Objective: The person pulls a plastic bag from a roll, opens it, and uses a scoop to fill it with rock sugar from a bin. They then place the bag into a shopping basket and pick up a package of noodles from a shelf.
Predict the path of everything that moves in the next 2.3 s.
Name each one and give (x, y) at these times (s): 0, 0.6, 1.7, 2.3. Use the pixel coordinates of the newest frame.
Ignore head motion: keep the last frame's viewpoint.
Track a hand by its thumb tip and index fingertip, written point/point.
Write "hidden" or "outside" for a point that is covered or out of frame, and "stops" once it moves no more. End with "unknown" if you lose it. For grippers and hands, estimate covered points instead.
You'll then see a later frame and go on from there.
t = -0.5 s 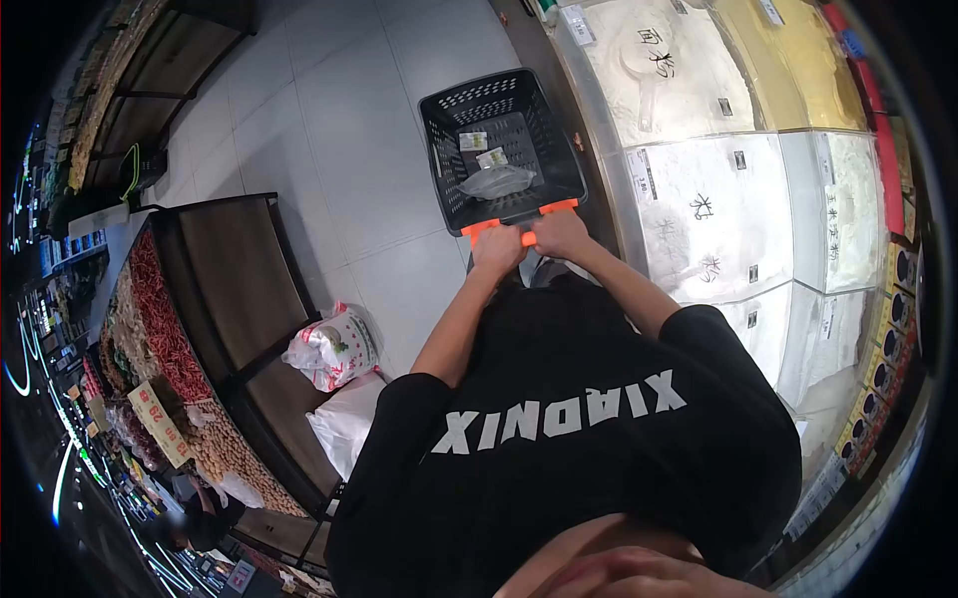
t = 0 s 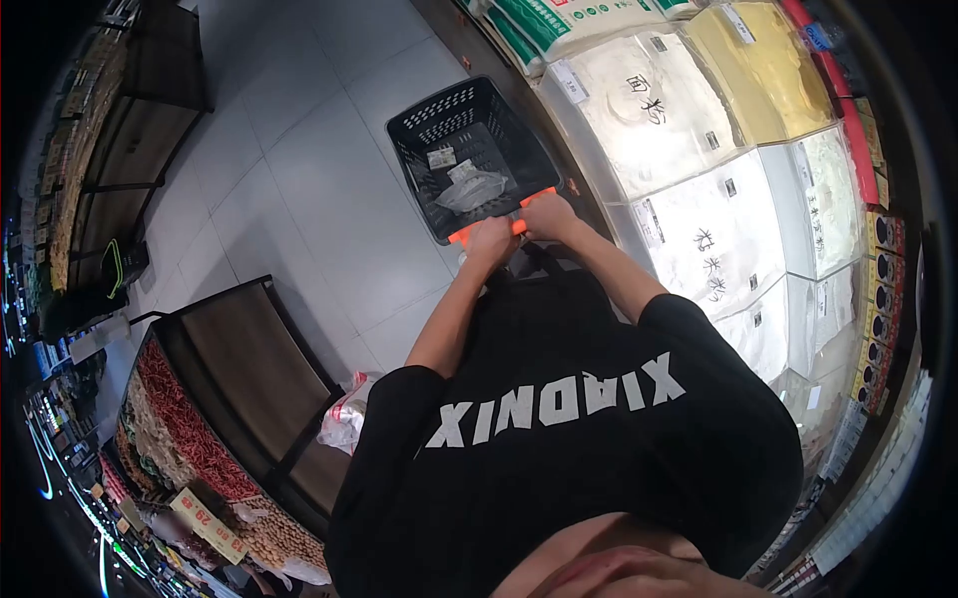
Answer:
black shopping basket with orange handle: (472, 161) (425, 73) (359, 34) (389, 5)
left hand: (515, 235)/(507, 235) (463, 131)/(455, 132) (434, 14)/(424, 26) outside
right hand: (533, 233)/(536, 226) (478, 126)/(481, 120) (414, 45)/(426, 41) outside/(466, 1)

